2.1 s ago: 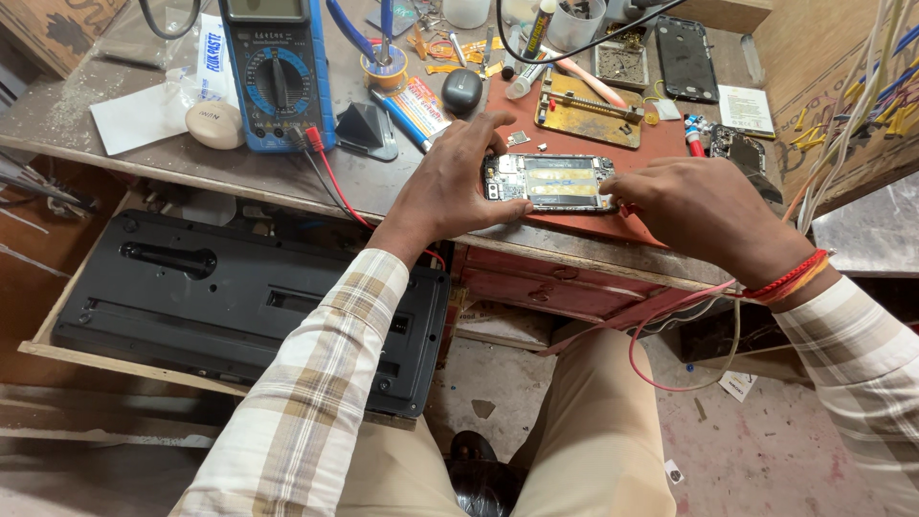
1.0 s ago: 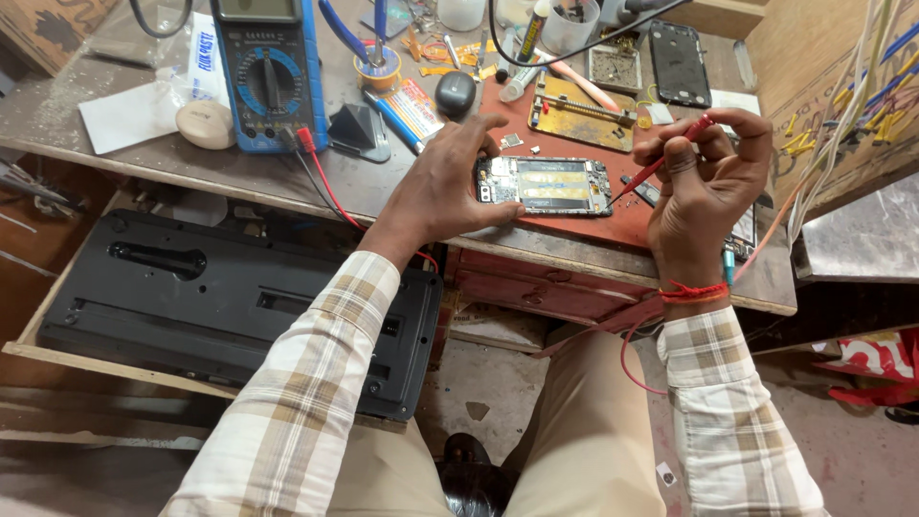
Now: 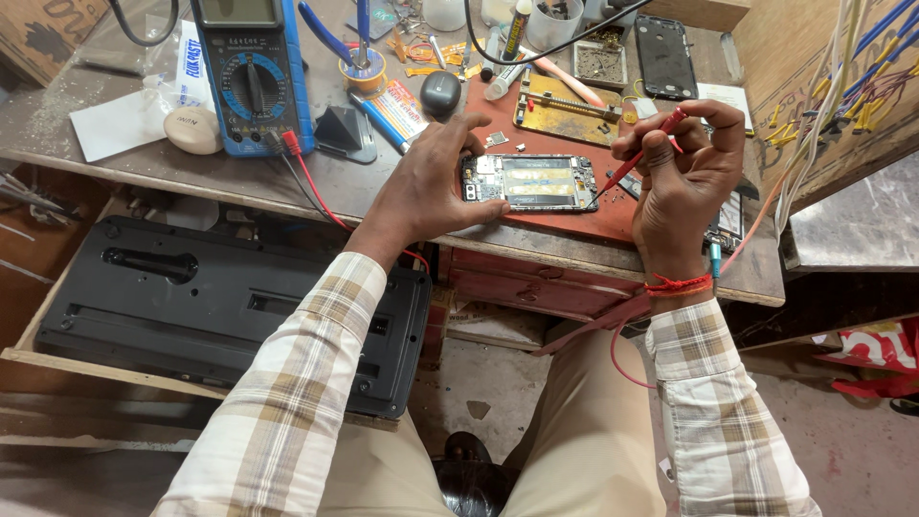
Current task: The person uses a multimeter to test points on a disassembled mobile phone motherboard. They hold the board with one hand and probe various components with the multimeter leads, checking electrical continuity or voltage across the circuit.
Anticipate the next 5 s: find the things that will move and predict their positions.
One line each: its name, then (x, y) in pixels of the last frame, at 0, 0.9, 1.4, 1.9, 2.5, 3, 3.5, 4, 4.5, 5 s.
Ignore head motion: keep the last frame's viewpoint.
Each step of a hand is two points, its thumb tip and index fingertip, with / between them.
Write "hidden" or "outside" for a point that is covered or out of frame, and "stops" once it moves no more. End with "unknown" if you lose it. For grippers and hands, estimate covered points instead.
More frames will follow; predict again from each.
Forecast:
red precision screwdriver: (639, 154) (631, 161) (631, 159) (630, 159) (624, 155) (626, 155) (614, 157) (613, 154) (624, 158) (715, 136)
right hand: (650, 128)/(682, 116) (641, 145)/(666, 128) (631, 134)/(667, 118) (633, 135)/(662, 116) (636, 142)/(656, 124) (637, 138)/(657, 132) (614, 141)/(643, 120) (593, 161)/(630, 125) (606, 153)/(651, 128) (721, 108)/(768, 81)

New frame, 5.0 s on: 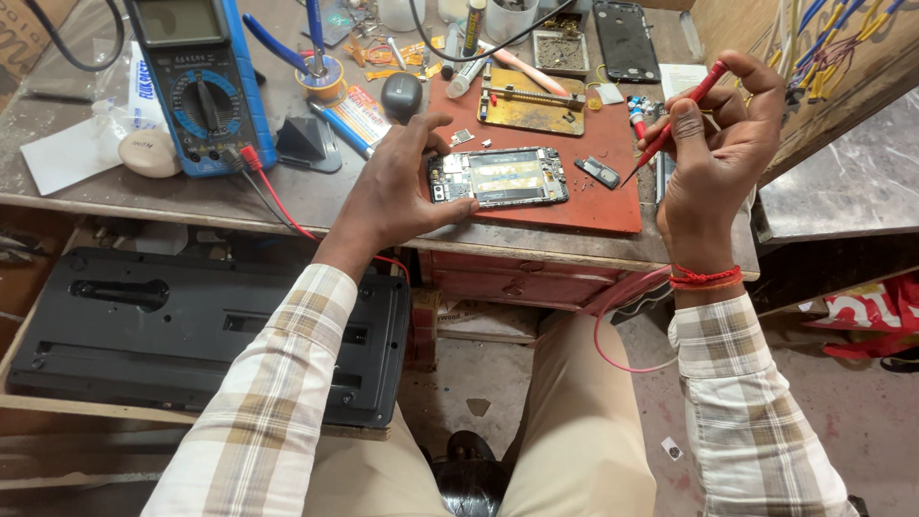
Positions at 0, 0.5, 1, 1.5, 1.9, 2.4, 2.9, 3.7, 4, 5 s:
red precision screwdriver: (675, 122) (642, 149) (603, 174) (605, 169) (608, 167) (553, 167) (521, 177) (502, 196) stops
left hand: (473, 208)/(449, 119) (473, 208)/(449, 119) (468, 209)/(450, 122) (458, 189)/(439, 111) stops
right hand: (677, 94)/(722, 64) (611, 151)/(619, 130) (583, 185)/(593, 171) (592, 177)/(606, 171) (591, 173)/(593, 163) (530, 180)/(529, 179) (499, 192)/(512, 176) (488, 201)/(492, 183) (485, 204)/(487, 180) (510, 198)/(494, 179)

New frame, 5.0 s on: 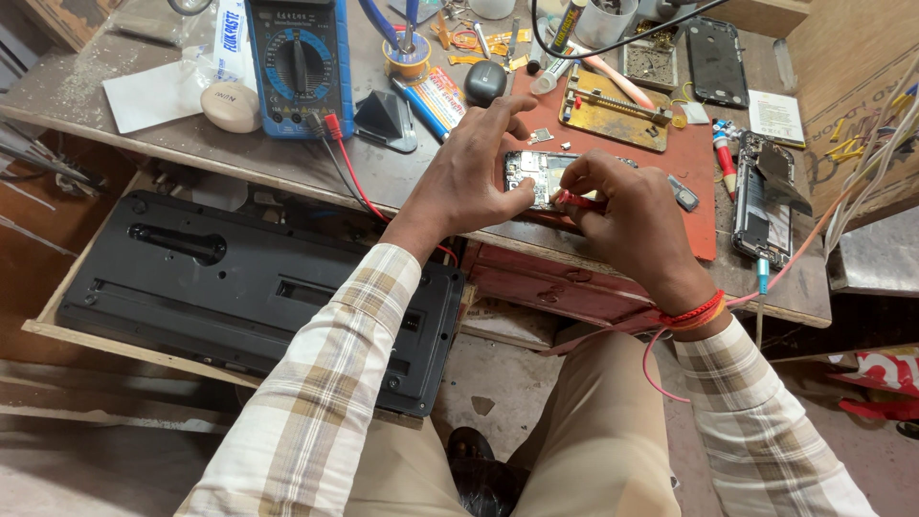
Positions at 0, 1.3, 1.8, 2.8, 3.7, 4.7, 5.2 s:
red precision screwdriver: (577, 201) (609, 158) (617, 164) (612, 163) (570, 166) (559, 169) (565, 163)
left hand: (528, 185)/(532, 102) (535, 210)/(541, 128) (535, 210)/(542, 123) stops
right hand: (584, 204)/(572, 182) (628, 132)/(666, 125) (641, 135)/(679, 132) (625, 137)/(666, 127) (573, 156)/(584, 116) (548, 166)/(556, 131) (554, 166)/(566, 129)

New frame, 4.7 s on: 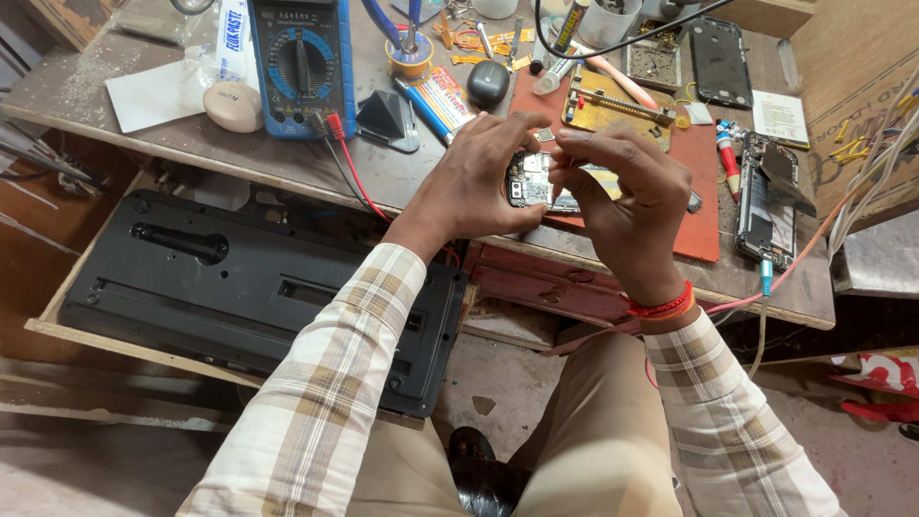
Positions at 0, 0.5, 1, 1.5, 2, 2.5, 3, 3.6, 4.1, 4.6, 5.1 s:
red precision screwdriver: (561, 169) (568, 164) (572, 164) (581, 164) (581, 155) (579, 159) (572, 153) (588, 162) (592, 152) (577, 177) hidden
right hand: (551, 167)/(559, 132) (556, 167)/(569, 130) (564, 167)/(583, 137) (583, 163)/(602, 124) (565, 154)/(598, 122) (570, 173)/(573, 132) (559, 167)/(581, 162) (574, 173)/(584, 169) (569, 165)/(590, 90) (594, 170)/(585, 162) (582, 170)/(600, 172)

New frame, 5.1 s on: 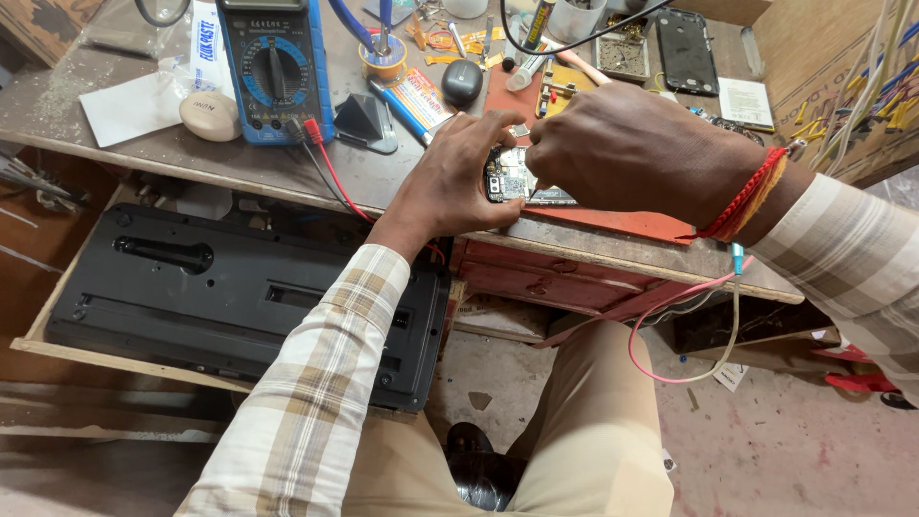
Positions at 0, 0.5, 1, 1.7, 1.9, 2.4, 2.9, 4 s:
red precision screwdriver: hidden hidden hidden (585, 104) (633, 103) (731, 99) (730, 122) (691, 130)
right hand: (555, 163)/(572, 165) (549, 161)/(555, 158) (550, 160)/(583, 166) (570, 123)/(573, 105) (676, 41)/(670, 8) (727, 100)/(721, 92) (730, 116)/(737, 113) (692, 124)/(733, 95)

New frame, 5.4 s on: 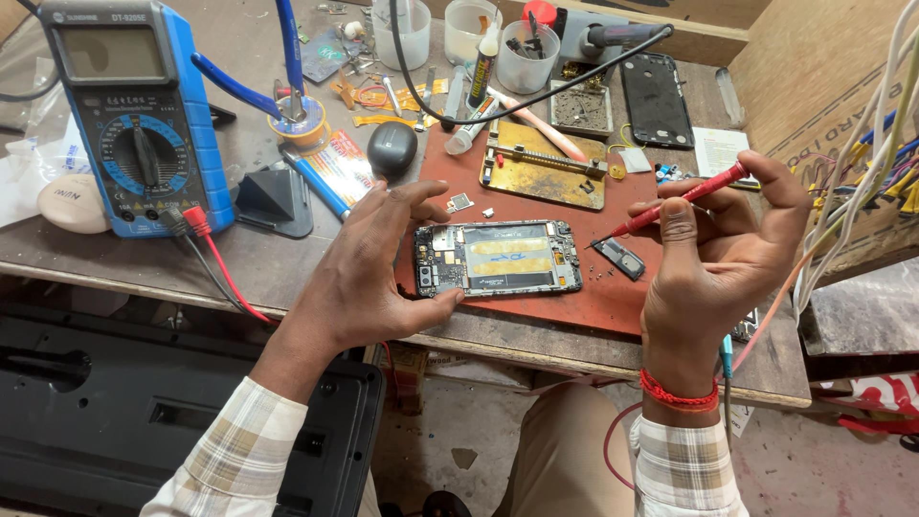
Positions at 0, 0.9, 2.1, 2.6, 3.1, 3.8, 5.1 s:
red precision screwdriver: (672, 205) (514, 177) (484, 185) (485, 185) (487, 184) (490, 185) (451, 192)
left hand: (454, 297)/(442, 182) (398, 218)/(377, 153) (410, 225)/(390, 157) (412, 225)/(391, 157) (403, 229)/(391, 155) (402, 228)/(390, 156) (413, 232)/(392, 154)
right hand: (677, 189)/(741, 162) (520, 163)/(574, 132) (481, 168)/(525, 136) (483, 168)/(527, 136) (486, 167)/(530, 136) (488, 167)/(531, 136) (457, 181)/(464, 125)

